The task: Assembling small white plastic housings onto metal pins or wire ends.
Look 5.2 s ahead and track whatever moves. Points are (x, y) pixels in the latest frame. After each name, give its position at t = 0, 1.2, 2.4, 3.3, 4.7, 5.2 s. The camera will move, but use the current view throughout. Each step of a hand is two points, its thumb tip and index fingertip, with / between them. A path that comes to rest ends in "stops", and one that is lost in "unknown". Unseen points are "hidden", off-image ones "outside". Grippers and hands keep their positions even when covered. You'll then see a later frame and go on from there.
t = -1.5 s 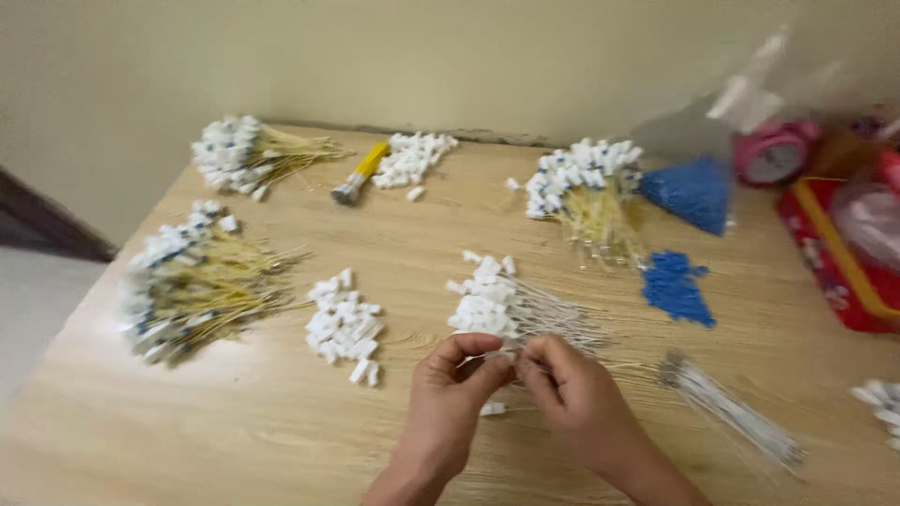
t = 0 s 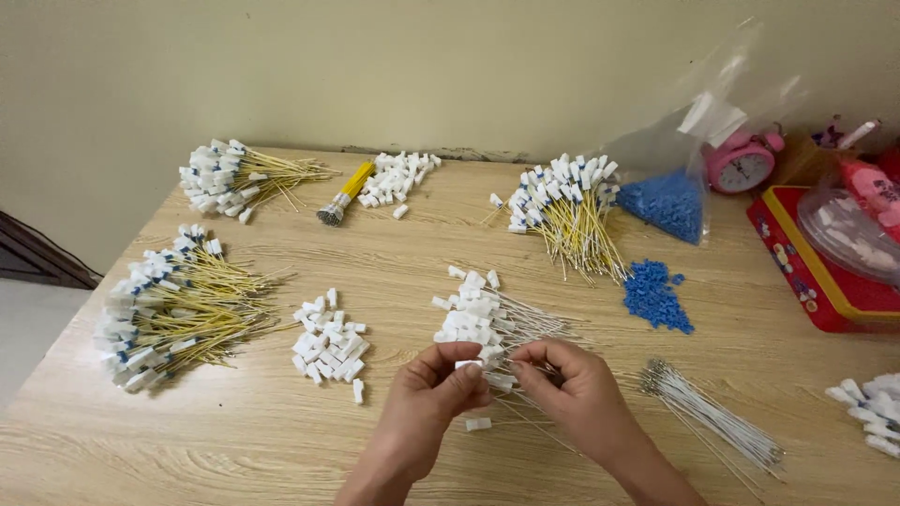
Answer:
small white plastic housing: (468, 365) (497, 370) hidden hidden hidden hidden
small white plastic housing: (357, 391) (357, 391) (436, 367) (485, 368) hidden hidden
small bunch of white wires: hidden hidden hidden hidden (701, 383) (740, 361)
left hand: (475, 371)/(480, 356) (485, 368)/(492, 366) (432, 374)/(433, 354) (479, 370)/(479, 358) (458, 364)/(437, 332) unknown
right hand: (520, 370)/(514, 362) (512, 381)/(512, 373) (507, 378)/(507, 373) (511, 385)/(514, 373) (691, 397)/(708, 374) (742, 370)/(749, 369)

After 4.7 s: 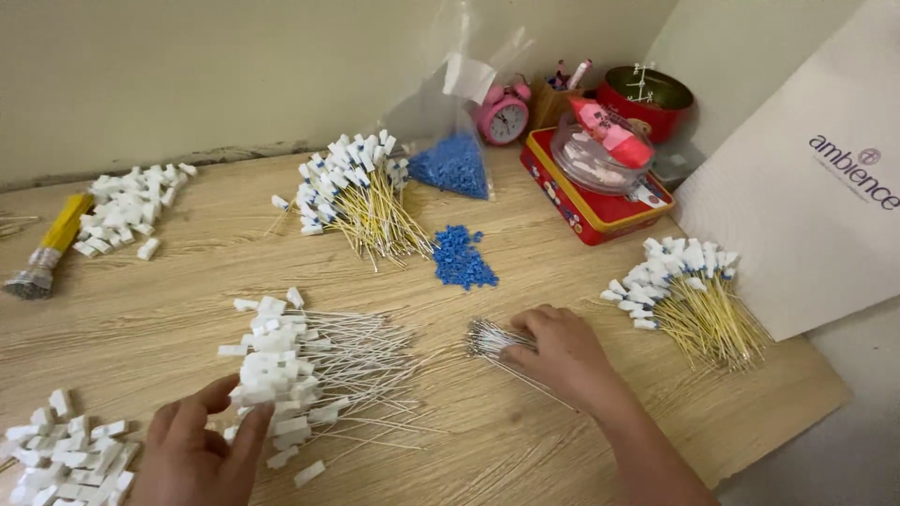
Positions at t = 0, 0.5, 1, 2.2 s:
small bunch of white wires: (509, 337) (533, 307) (523, 298) (318, 401)
right hand: (504, 355)/(514, 326) (536, 315)/(542, 311) (527, 308)/(535, 308) (300, 426)/(297, 420)

